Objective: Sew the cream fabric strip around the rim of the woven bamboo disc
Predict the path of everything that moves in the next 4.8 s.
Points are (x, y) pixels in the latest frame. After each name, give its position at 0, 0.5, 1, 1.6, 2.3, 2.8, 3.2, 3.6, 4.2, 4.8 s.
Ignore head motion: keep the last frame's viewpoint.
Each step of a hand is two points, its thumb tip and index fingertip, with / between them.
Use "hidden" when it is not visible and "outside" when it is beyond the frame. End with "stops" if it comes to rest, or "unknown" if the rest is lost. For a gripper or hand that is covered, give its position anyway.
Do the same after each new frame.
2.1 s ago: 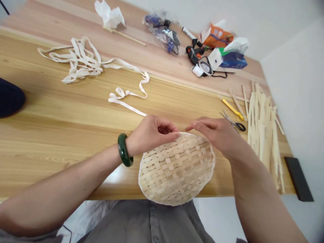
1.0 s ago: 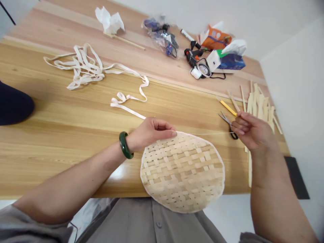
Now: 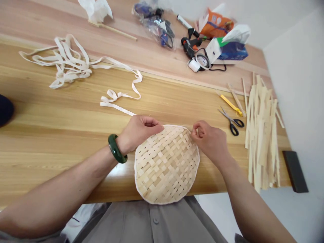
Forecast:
woven bamboo disc: (167, 164) (168, 168) (168, 168) (169, 162) (174, 173) (172, 171) (174, 171) (176, 173) (175, 178) (176, 179)
needle with cream thread: (192, 132) (181, 135) (187, 132) (219, 124) (271, 146) hidden hidden hidden hidden hidden
left hand: (166, 130)/(163, 132) (166, 131)/(164, 133) (166, 133)/(164, 136) (168, 130)/(165, 133) (176, 138)/(171, 139) (173, 132)/(173, 139) (171, 132)/(172, 133) (167, 135)/(168, 135) (156, 149)/(160, 145) (172, 141)/(169, 145)
right hand: (194, 132)/(194, 131) (183, 134)/(181, 135) (190, 133)/(188, 132) (224, 122)/(220, 123) (280, 148)/(284, 141) (187, 141)/(185, 142) (185, 140)/(182, 142) (185, 141)/(181, 143) (181, 144)/(176, 147) (182, 147)/(177, 149)

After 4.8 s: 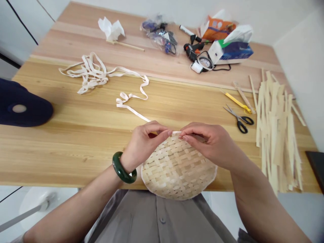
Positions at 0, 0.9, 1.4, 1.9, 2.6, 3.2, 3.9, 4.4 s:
woven bamboo disc: (179, 166) (179, 166) (180, 168) (182, 169) (184, 171) stops
needle with cream thread: hidden hidden (195, 131) (184, 133) (182, 134) hidden hidden hidden
left hand: (175, 132)/(173, 137) (181, 137)/(178, 137) (181, 135)/(177, 140) (182, 137)/(179, 140) stops
right hand: (184, 137)/(179, 140) (183, 137)/(180, 138) (194, 125)/(195, 126) (188, 134)/(184, 136) (183, 135)/(182, 139) (189, 143)/(182, 140) (188, 145)/(180, 140) (184, 144)/(182, 141)

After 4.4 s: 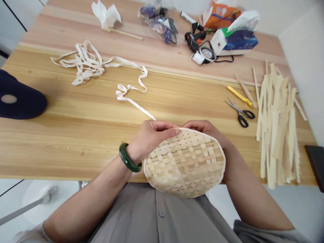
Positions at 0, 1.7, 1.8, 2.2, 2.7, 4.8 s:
woven bamboo disc: (184, 163) (183, 166) (183, 166) (179, 165) (177, 166) (183, 165)
needle with cream thread: hidden hidden hidden (184, 133) (182, 134) (260, 127)
left hand: (184, 131)/(181, 132) (180, 133)/(178, 139) stops

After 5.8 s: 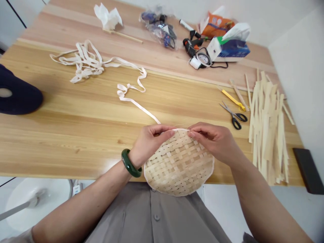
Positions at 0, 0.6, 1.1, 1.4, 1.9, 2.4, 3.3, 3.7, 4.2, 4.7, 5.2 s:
woven bamboo disc: (179, 163) (164, 166) (169, 166) (171, 167) (172, 170) (173, 170) (173, 171) (170, 172) (160, 172) (164, 170) (164, 169)
needle with cream thread: hidden hidden hidden hidden hidden (177, 124) (170, 128) (166, 130) (189, 135) (222, 143) (170, 129)
left hand: (178, 130)/(178, 132) (160, 125)/(158, 129) (169, 127)/(168, 130) (170, 129)/(168, 132) (171, 130)/(170, 132) (171, 130)/(170, 134) (173, 133)/(171, 137) (172, 132)/(170, 137) (162, 131)/(158, 137) (163, 125)/(161, 138) (164, 126)/(163, 134)
right hand: (190, 134)/(189, 138) (187, 118)/(184, 122) (174, 126)/(169, 127) (178, 131)/(170, 130) (173, 131)/(170, 133) (172, 140)/(169, 133) (175, 132)/(176, 132) (169, 129)/(168, 131) unknown

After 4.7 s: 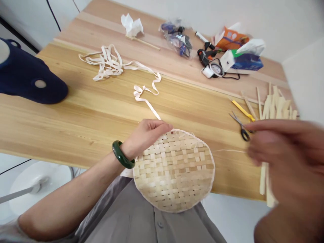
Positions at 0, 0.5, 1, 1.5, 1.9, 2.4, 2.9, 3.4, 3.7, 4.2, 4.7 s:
woven bamboo disc: (174, 171) (173, 169) (173, 170) (171, 170) (171, 170) (170, 170) (168, 172) (171, 171) (177, 174) stops
needle with cream thread: (235, 151) (182, 132) (181, 133) (179, 134) (179, 133) (179, 134) (177, 133) (187, 127) (192, 123) (200, 119) hidden
left hand: (176, 127)/(172, 139) (176, 129)/(174, 136) (176, 130)/(174, 137) (174, 132)/(171, 138) (175, 132)/(171, 138) (174, 132)/(171, 138) (173, 134)/(172, 140) (175, 132)/(173, 138) (180, 136)/(177, 140) stops
right hand: (226, 146)/(216, 141) (192, 140)/(183, 137) (192, 140)/(183, 141) (189, 140)/(182, 146) (189, 139)/(181, 137) (189, 140)/(184, 144) (191, 140)/(184, 144) (185, 131)/(186, 126) (185, 128)/(185, 139) (212, 101)/(216, 105) unknown

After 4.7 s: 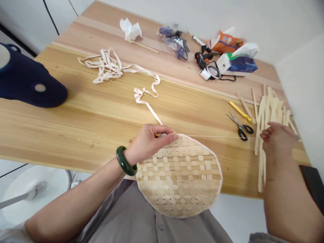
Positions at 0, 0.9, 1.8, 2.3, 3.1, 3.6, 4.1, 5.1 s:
woven bamboo disc: (179, 175) (179, 169) (195, 153) (212, 168) (209, 163) (198, 166) (191, 167) (191, 172)
cream fabric strip: (138, 94) (140, 94) (144, 92) (146, 89) (141, 90) (138, 91) (136, 92) (135, 94)
left hand: (179, 135)/(176, 141) (178, 124)/(180, 131) (139, 126)/(143, 126) (188, 119)/(193, 122) unknown

